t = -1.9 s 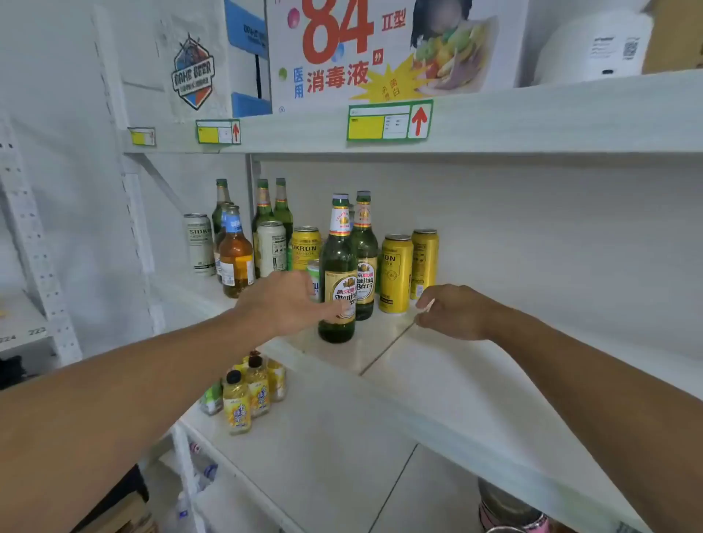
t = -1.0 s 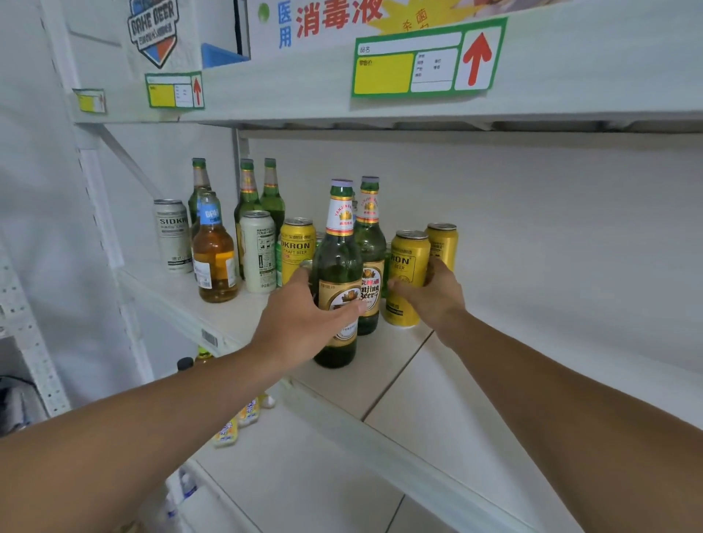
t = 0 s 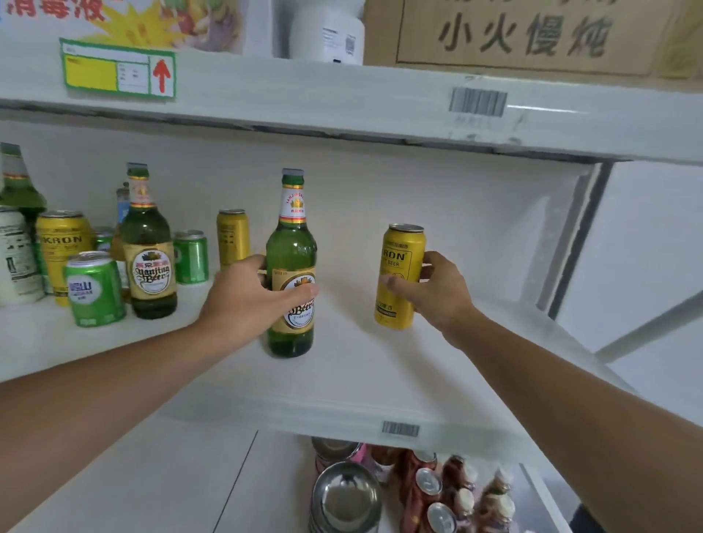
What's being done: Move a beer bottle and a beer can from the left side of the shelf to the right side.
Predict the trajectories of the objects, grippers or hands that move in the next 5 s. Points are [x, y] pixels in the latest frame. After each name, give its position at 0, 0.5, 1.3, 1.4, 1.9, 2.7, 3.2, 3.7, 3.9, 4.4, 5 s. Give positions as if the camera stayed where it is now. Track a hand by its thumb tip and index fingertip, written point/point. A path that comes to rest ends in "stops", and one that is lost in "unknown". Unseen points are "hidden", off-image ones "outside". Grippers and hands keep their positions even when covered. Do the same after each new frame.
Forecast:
green beer bottle: [291, 273] [426, 275] [468, 261] [467, 260] [475, 258] stops
tall yellow beer can: [400, 276] [538, 294] [548, 285] [544, 282] [534, 278] stops
left hand: [316, 290]/[296, 276] [443, 290]/[423, 283] [482, 274]/[463, 265] [482, 272]/[463, 263] [489, 269]/[469, 260] [488, 271]/[470, 259] [458, 296]/[441, 285] [455, 309]/[438, 295] [432, 312]/[411, 299] [284, 377]/[260, 349] outside
right hand: [385, 277]/[407, 262] [519, 296]/[536, 279] [531, 283]/[556, 274] [527, 281]/[551, 271] [519, 278]/[539, 269] [519, 278]/[539, 268] [524, 309]/[535, 307] [497, 320]/[502, 295] [482, 329]/[483, 304] [355, 377]/[353, 345] [15, 407]/[62, 369]

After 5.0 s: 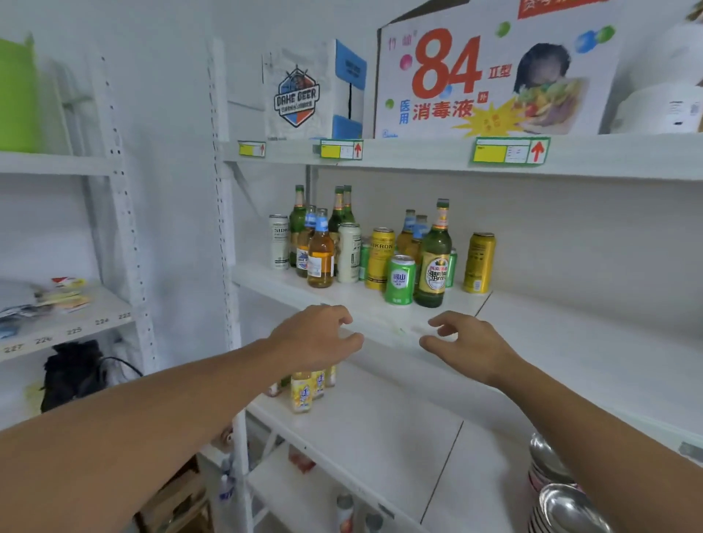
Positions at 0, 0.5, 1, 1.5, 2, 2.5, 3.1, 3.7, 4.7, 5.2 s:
amber beer bottle with blue neck label: [321, 254] [321, 254] [321, 254] [321, 251] [323, 254] [347, 264] [456, 297] [642, 301] [642, 287] [645, 286]
short green beer can: [401, 280] [401, 280] [397, 274] [386, 274] [385, 272] [415, 278] [583, 344] outside outside outside
left hand: [362, 335]/[351, 319] [324, 298]/[316, 290] [319, 268]/[305, 263] [336, 262]/[321, 251] [336, 265]/[325, 261] [360, 277]/[348, 268] [475, 311]/[457, 304] [658, 319]/[620, 305] [656, 304]/[627, 293] [655, 306]/[628, 290]
right hand: [422, 336]/[428, 323] [381, 294]/[399, 282] [382, 282]/[409, 273] [371, 272]/[398, 267] [372, 271]/[396, 267] [398, 276]/[424, 268] [556, 335]/[602, 336] outside [685, 319]/outside [682, 316]/outside

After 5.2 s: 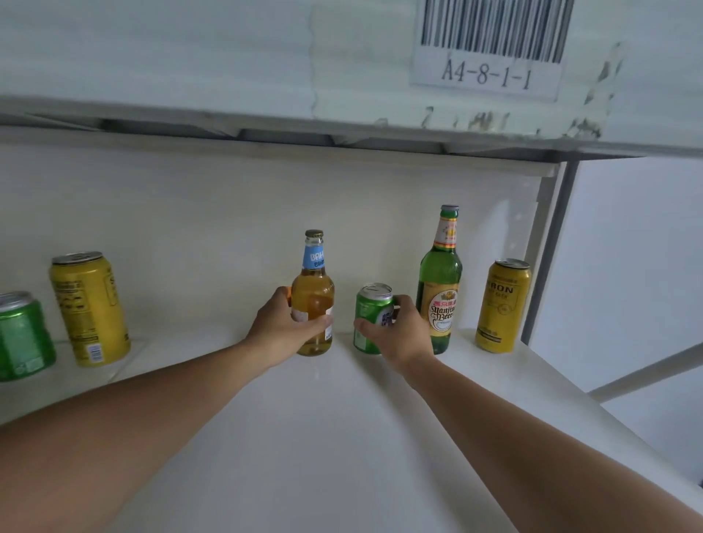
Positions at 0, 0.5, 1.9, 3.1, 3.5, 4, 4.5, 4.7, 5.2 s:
left hand: [332, 316]/[307, 299] [335, 326]/[312, 310] outside unknown
right hand: [357, 320]/[388, 302] [359, 326]/[386, 310] outside/[90, 525] outside outside outside outside outside outside

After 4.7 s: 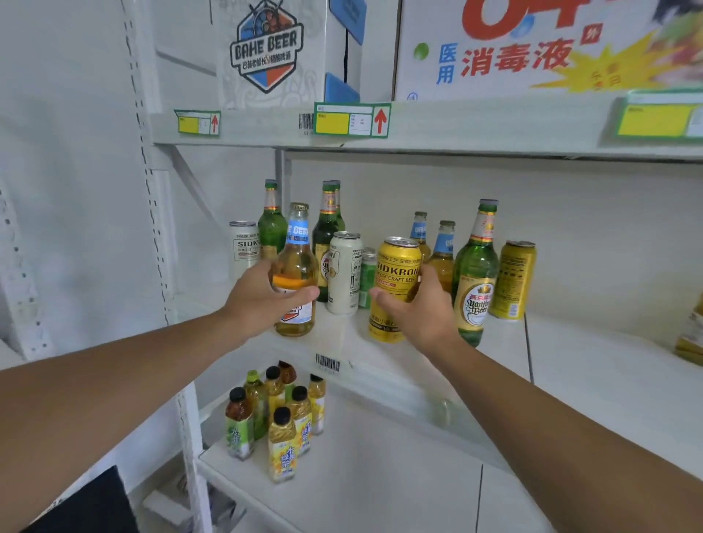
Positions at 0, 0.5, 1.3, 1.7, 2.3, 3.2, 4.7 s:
amber beer bottle with blue neck label: [294, 276] [364, 318] outside outside outside outside outside
tall yellow beer can: [394, 288] [509, 333] outside outside outside outside outside
left hand: [317, 289]/[305, 269] [395, 340]/[382, 312] outside outside outside outside outside/[696, 380]
right hand: [374, 289]/[403, 272] [481, 331]/[521, 309] outside outside outside outside outside

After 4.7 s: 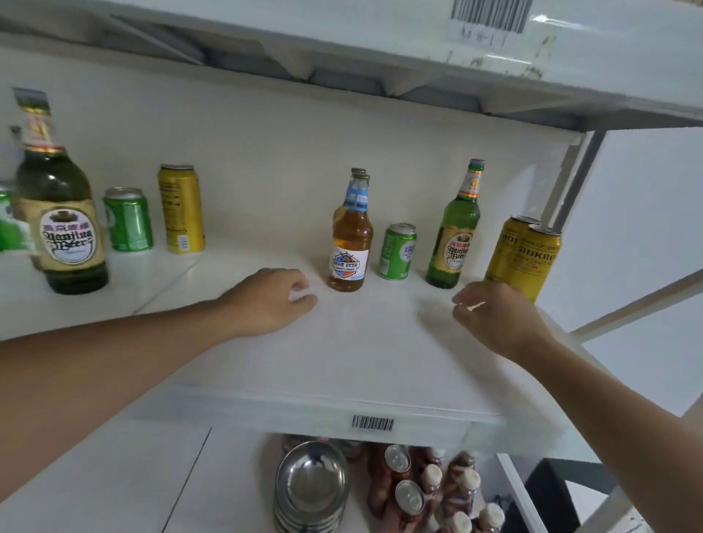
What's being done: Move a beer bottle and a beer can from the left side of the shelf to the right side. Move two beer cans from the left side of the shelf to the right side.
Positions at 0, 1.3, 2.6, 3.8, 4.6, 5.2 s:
tall white beer can: hidden outside outside outside outside [46, 245]
tall white beer can: hidden outside outside outside outside [293, 271]
left hand: [315, 295]/[306, 285] outside outside outside outside [108, 265]/[98, 234]
right hand: [455, 308]/[451, 302] outside outside outside outside [246, 259]/[302, 238]

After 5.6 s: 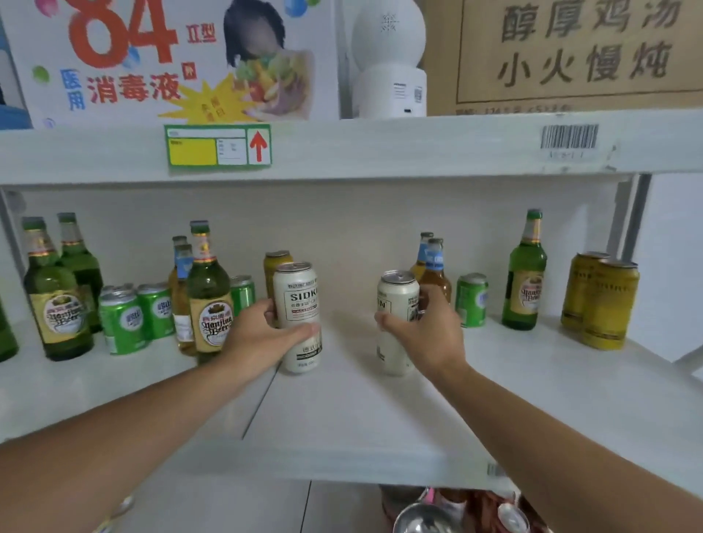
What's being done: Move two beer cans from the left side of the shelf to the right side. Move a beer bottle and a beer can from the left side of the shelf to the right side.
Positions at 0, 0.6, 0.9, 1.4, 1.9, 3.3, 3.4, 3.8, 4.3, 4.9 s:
tall white beer can: [298, 318] [316, 303] [319, 306] [366, 301] [372, 298] stops
tall white beer can: [397, 322] [372, 291] [370, 288] [365, 277] stops
left hand: [316, 332]/[300, 311] [328, 315]/[317, 299] [335, 317]/[321, 302] [378, 314]/[365, 299] [388, 315]/[372, 303] outside outside [3, 440]/[11, 418] [94, 349]/[79, 356] [146, 325]/[118, 315]
right hand: [378, 314]/[408, 296] [355, 284]/[381, 269] [357, 282]/[380, 268] [403, 336]/[400, 335] [431, 344]/[425, 345] [173, 451]/[176, 439] [169, 438]/[179, 421] [197, 362]/[235, 327] [180, 326]/[219, 303] [187, 330]/[223, 305]

